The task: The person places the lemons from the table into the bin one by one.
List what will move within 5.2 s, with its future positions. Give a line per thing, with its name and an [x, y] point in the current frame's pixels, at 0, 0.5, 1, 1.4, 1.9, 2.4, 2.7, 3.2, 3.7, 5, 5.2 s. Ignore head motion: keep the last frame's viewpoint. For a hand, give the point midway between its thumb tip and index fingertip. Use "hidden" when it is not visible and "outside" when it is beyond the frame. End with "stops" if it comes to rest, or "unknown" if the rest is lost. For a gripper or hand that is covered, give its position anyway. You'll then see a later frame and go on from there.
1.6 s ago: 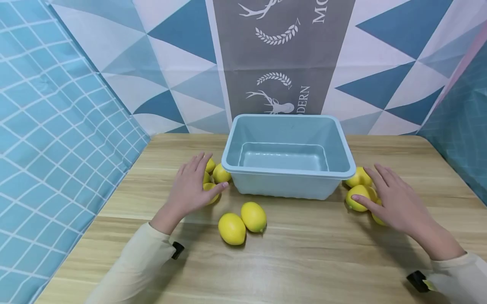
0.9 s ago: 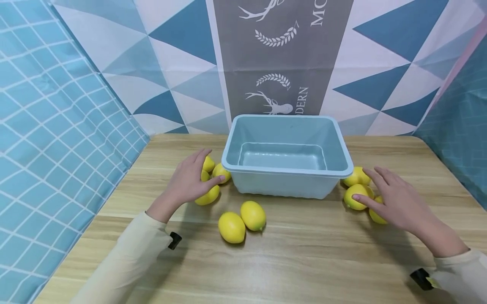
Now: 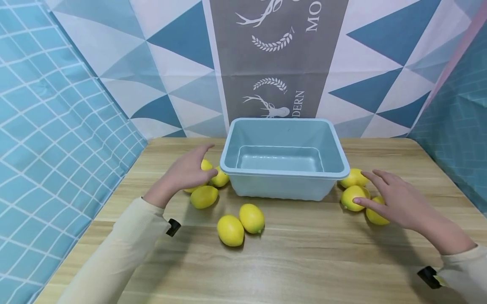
left hand: [209, 156] [212, 151] [212, 143] [214, 139] [219, 136] [224, 136] [224, 136] [225, 136] [224, 140] stops
right hand: [357, 188] [357, 194] [358, 197] [362, 200] unknown

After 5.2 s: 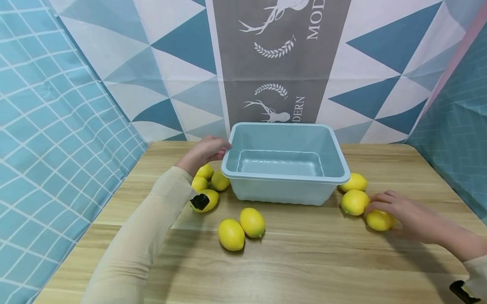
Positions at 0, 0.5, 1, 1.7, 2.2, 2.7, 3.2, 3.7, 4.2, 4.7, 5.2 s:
yellow lemon: [380, 219] [384, 224] [384, 228] [377, 225] [378, 212] [376, 205] [377, 199] [377, 194] [374, 185] [372, 182] [371, 172]
right hand: [376, 227] [377, 232] [378, 237] [371, 234] [373, 221] [371, 213] [372, 207] [370, 201] [369, 193] [367, 190] [367, 180]

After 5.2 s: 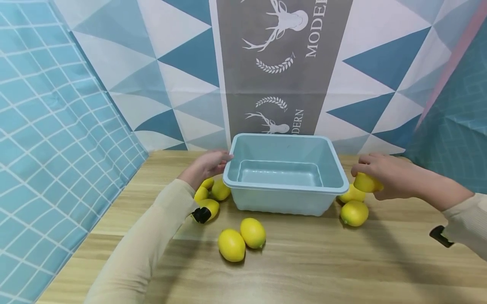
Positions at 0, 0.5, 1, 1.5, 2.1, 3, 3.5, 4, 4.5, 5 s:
yellow lemon: [368, 182] [365, 172] [351, 162] [348, 157] [344, 152] [326, 147] [315, 150] [301, 157] [287, 157] [296, 162]
right hand: [364, 190] [360, 178] [351, 168] [347, 163] [337, 157] [318, 149] [306, 151] [295, 157] [289, 158] [289, 163]

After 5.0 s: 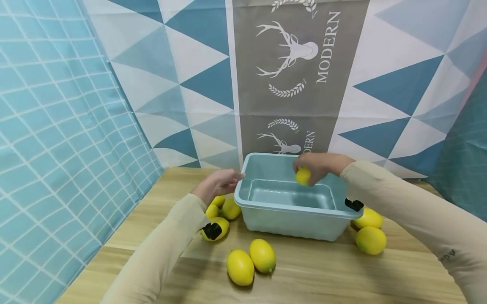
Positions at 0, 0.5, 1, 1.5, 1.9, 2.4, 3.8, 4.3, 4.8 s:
yellow lemon: [304, 176] [314, 184] [314, 194] [299, 193] stops
right hand: [300, 180] [308, 190] [308, 198] [304, 191] [307, 184] [314, 181] [338, 180] [357, 186] [365, 203]

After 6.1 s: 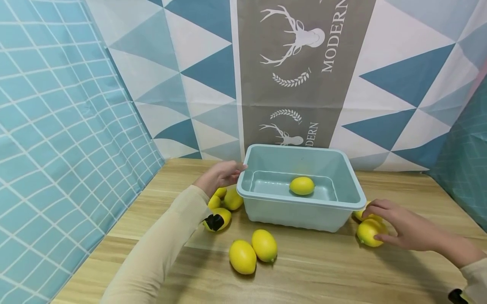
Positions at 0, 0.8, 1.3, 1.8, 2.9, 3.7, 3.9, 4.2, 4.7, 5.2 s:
yellow lemon: [372, 232] [377, 237] [380, 246] [382, 249] [372, 258] [368, 259] [367, 258] [364, 257] [360, 248] [361, 244]
right hand: [368, 232] [366, 243] [368, 256] [372, 258] [362, 270] [359, 271] [359, 270] [358, 268] [352, 259] [354, 253]

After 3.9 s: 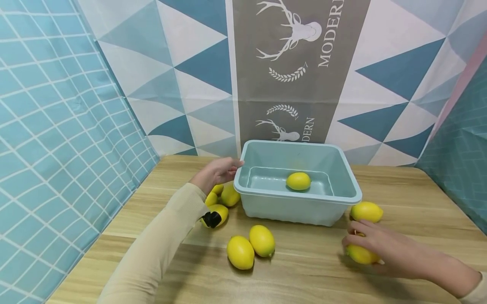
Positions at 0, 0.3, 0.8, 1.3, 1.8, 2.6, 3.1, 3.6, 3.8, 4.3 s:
yellow lemon: [364, 252] [361, 251] [357, 242] [358, 238] [362, 234] [359, 224] [356, 212] [350, 193] [347, 187] [337, 171]
right hand: [356, 264] [355, 262] [349, 253] [351, 247] [355, 243] [352, 234] [347, 221] [342, 203] [339, 197] [329, 179]

